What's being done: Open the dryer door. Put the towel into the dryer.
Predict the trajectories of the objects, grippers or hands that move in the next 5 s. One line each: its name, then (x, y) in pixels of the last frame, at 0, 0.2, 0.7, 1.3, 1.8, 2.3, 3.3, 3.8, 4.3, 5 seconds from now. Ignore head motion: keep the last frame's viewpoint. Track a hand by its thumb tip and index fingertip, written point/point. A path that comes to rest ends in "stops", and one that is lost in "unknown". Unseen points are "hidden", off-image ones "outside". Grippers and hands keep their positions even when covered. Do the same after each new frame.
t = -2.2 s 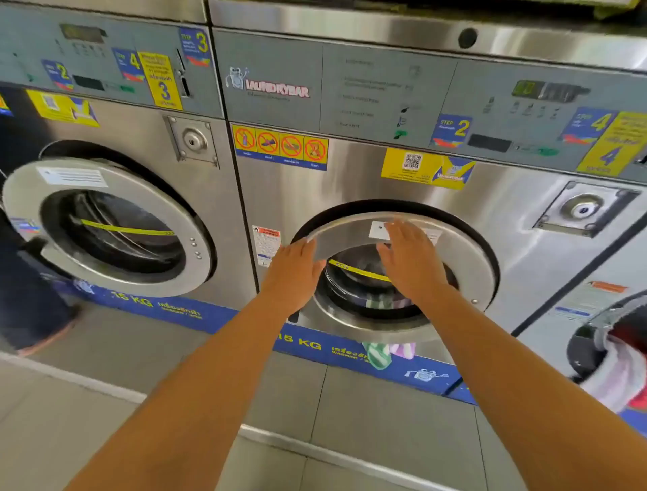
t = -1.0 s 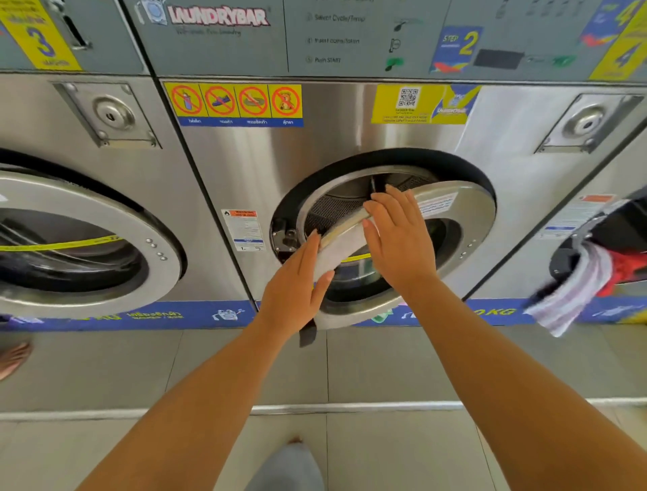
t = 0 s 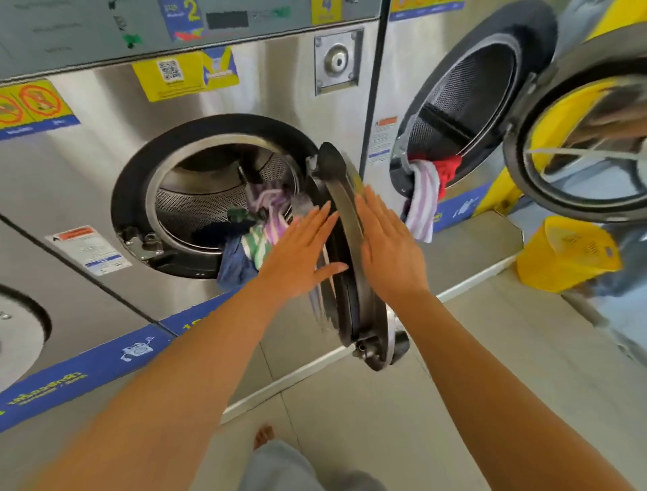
round steel dryer door with glass window: (349, 258) (362, 250) (392, 234) (403, 227) (341, 227) stops
dark blue towel: (231, 253) (231, 253) (231, 253) (231, 253) (231, 253) (231, 253) (226, 233) (211, 207) (200, 198) (200, 198)
green and white striped towel: (255, 241) (255, 241) (255, 241) (255, 241) (255, 241) (255, 241) (255, 241) (255, 241) (221, 205) (217, 192)
left hand: (344, 265)/(332, 212) (375, 259)/(360, 208) (382, 223)/(378, 187) (346, 221)/(342, 188) (238, 251)/(232, 232) (239, 256)/(227, 236) (221, 237)/(221, 233) (198, 219)/(190, 199) (252, 239)/(234, 211) (220, 206)/(215, 191)
right hand: (372, 235)/(363, 197) (388, 243)/(399, 199) (425, 219)/(443, 183) (409, 207)/(442, 177) (273, 249)/(283, 231) (257, 243)/(259, 225) (262, 243)/(260, 235) (261, 243)/(260, 236) (247, 219)/(251, 215) (261, 240)/(271, 221)

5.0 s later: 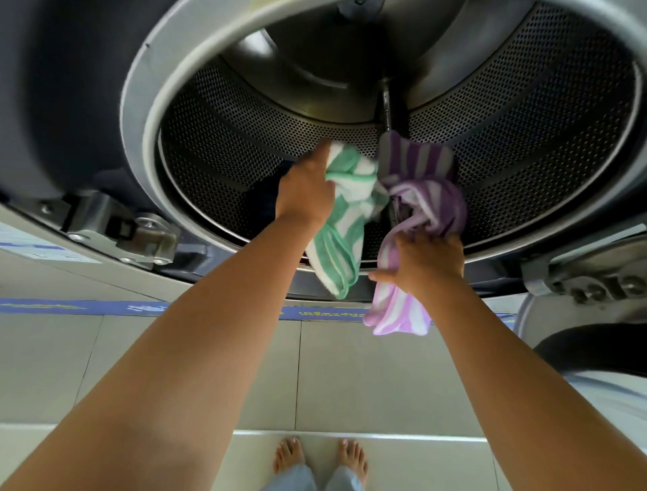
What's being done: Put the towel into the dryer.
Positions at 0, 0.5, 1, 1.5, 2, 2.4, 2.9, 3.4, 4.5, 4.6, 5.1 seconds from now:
dark blue towel: (265, 200) (265, 200) (289, 178) (309, 192) (275, 196) (282, 200) (256, 177) (268, 195) stops
green and white striped towel: (344, 215) (350, 208) (346, 217) (346, 217) (344, 214) (339, 207) (339, 199) (357, 203) (359, 202) (355, 208) (355, 208)
purple and white striped towel: (417, 223) (402, 220) (423, 175) (419, 171) (418, 178) (416, 183) (416, 183) (420, 175) (445, 188) (448, 190) (447, 202)
left hand: (323, 175)/(325, 137) (336, 213)/(330, 182) (314, 194)/(312, 174) (322, 233)/(330, 182) (263, 193)/(247, 184) (275, 210)/(270, 189) (269, 213)/(247, 193) (353, 218)/(352, 179) (349, 228)/(349, 189) (348, 225)/(346, 189) (329, 271)/(314, 216)
right hand: (371, 270)/(403, 234) (428, 192)/(443, 171) (341, 189)/(357, 162) (365, 220)/(366, 190) (368, 222)/(363, 200) (350, 228)/(337, 199) (326, 221)/(335, 181) (393, 200)/(405, 178) (410, 214)/(420, 197) (407, 215)/(413, 192) (399, 294)/(413, 240)

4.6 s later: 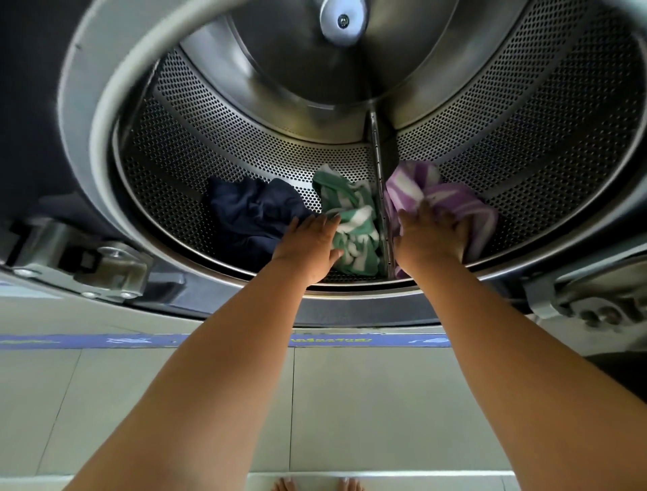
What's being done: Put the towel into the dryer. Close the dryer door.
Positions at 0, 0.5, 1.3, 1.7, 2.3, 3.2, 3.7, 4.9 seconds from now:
purple and white striped towel: (441, 208) (441, 221) (441, 221) (441, 221) (441, 221) hidden hidden hidden
left hand: (340, 246)/(337, 210) (319, 299)/(302, 239) unknown
right hand: (400, 234)/(405, 211) (396, 323)/(409, 263) unknown

